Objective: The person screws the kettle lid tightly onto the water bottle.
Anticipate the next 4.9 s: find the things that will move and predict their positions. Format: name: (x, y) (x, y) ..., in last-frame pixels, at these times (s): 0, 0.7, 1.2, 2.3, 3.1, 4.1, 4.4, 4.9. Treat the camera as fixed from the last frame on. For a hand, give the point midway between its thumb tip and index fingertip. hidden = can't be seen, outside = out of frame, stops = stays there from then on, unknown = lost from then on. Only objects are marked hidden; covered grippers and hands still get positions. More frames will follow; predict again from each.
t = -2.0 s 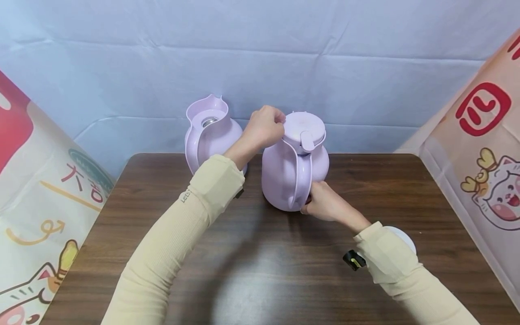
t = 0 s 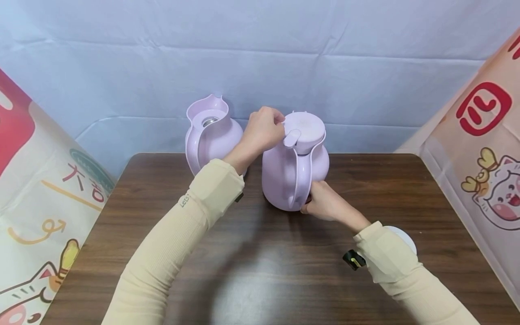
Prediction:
left hand: (288, 123) (285, 119) (277, 126) (285, 127) stops

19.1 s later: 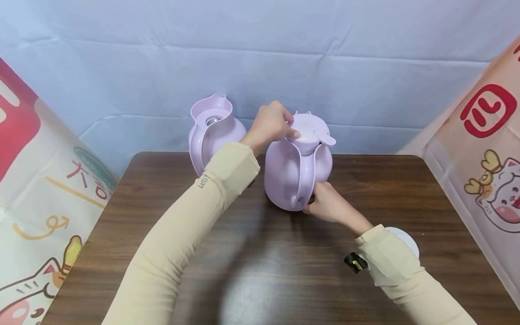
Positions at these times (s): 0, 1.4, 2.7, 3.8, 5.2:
left hand: (302, 128) (301, 128) (272, 161) (276, 183) (280, 185)

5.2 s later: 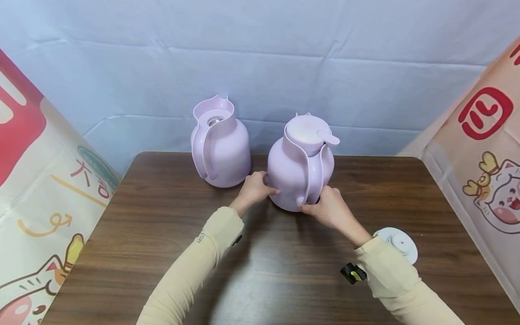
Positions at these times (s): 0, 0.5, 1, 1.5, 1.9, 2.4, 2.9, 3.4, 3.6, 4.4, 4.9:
lilac thermos kettle: (301, 172) (303, 171) (306, 169) (311, 167) (314, 167) (324, 165) (337, 162) (350, 159) (355, 159) (364, 156) (373, 155)
lilac kettle lid with lever: (309, 130) (311, 129) (316, 128) (322, 127) (327, 126) (339, 124) (356, 121) (373, 118) (378, 117) (390, 115) (401, 114)
left hand: (280, 185) (283, 185) (284, 183) (273, 209) (264, 222) stops
right hand: (312, 201) (317, 202) (323, 201) (330, 199) (336, 198) (346, 198) (358, 195) (367, 192) (368, 190) (378, 185) (388, 184)

